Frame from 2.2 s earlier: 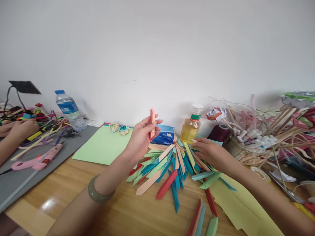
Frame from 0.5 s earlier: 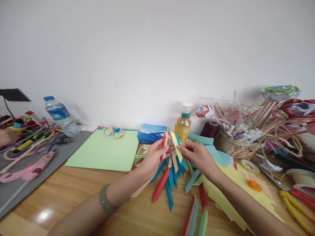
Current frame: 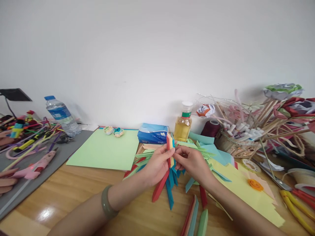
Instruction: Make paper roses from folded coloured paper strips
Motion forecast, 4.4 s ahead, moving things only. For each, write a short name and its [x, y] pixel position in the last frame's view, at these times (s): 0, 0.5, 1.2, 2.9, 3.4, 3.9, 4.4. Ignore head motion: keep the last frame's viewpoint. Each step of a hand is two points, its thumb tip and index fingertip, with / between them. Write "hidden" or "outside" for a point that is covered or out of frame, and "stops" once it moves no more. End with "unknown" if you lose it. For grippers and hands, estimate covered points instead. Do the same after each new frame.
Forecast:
bundle of red, peach, yellow and green folded strips: [169, 151] [166, 151] [165, 150] [171, 157] [177, 159] stops
left hand: [178, 148]/[180, 144] [177, 147]/[180, 150] [173, 145]/[175, 145] [181, 151]/[183, 153] [188, 161]/[189, 159] [187, 159]/[186, 165] [186, 155]/[185, 155]
right hand: [171, 152]/[175, 160] [167, 155]/[174, 162] [174, 152]/[177, 159] [195, 154]/[190, 160] [185, 150]/[182, 144] [183, 150]/[178, 138] [174, 187]/[173, 134]

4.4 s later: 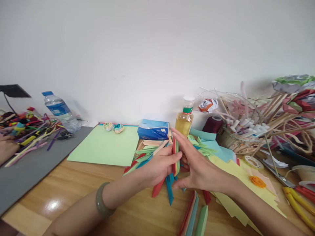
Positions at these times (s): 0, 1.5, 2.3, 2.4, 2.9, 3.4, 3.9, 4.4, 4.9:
bundle of red, peach, yellow and green folded strips: [176, 156] [178, 199] [158, 210] [159, 212] stops
pile of coloured folded strips: [162, 157] [162, 157] [162, 157] [162, 157] [162, 157] [162, 157] [170, 156] stops
left hand: [187, 151]/[186, 152] [167, 212]/[168, 200] [141, 216]/[147, 214] [142, 216]/[148, 209] [145, 217]/[152, 207] [135, 186]/[140, 182] [141, 173]/[146, 165] [154, 168]/[160, 160] [151, 164]/[160, 153]
right hand: [174, 183]/[173, 130] [191, 195]/[192, 195] [211, 231]/[199, 231] [208, 226]/[196, 225] [204, 219]/[196, 220] [206, 160]/[199, 155] [210, 150]/[200, 145] [196, 172]/[188, 153] [196, 163]/[179, 149]

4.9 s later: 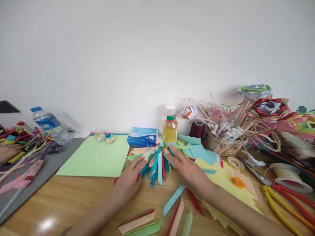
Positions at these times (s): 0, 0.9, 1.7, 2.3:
bundle of red, peach, yellow and green folded strips: [139, 224] [145, 225] [114, 215] [114, 215]
bundle of red, peach and blue folded strips: [176, 217] [176, 217] [147, 215] [151, 206]
green folded paper strip: [188, 224] [188, 224] [151, 227] [150, 222]
red folded paper strip: [194, 201] [186, 195] [175, 190] [175, 190]
left hand: [139, 172]/[148, 161] outside/[155, 211] outside/[147, 225] outside
right hand: [181, 168]/[165, 155] [200, 222]/[179, 209] [197, 203]/[196, 191] [228, 207]/[227, 203]

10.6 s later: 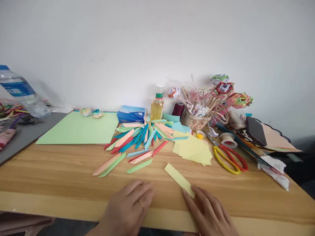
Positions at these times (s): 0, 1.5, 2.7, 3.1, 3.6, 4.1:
small yellow paper sheet: [180, 180] [163, 177] [171, 165] stops
left hand: [145, 200]/[155, 191] [161, 176]/[157, 181] [158, 181]/[159, 181] [157, 182]/[158, 184] [159, 186]/[165, 180] [159, 187]/[162, 181]
right hand: [184, 228]/[185, 192] [178, 188]/[168, 182] [173, 179]/[170, 181] [172, 173]/[172, 179] [172, 172]/[173, 179] [173, 174]/[168, 177]

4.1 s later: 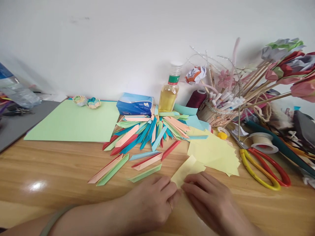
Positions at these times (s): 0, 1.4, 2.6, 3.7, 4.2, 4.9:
small yellow paper sheet: [186, 172] [191, 201] [191, 202] [188, 182] [181, 172] [180, 170]
left hand: [170, 202]/[174, 195] [168, 183]/[175, 182] [167, 184]/[176, 182] [169, 184]/[181, 182] unknown
right hand: [191, 189]/[183, 191] [186, 176]/[180, 177] [191, 185]/[179, 182] [201, 201]/[190, 196] [189, 186]/[185, 191] [188, 181]/[188, 188]

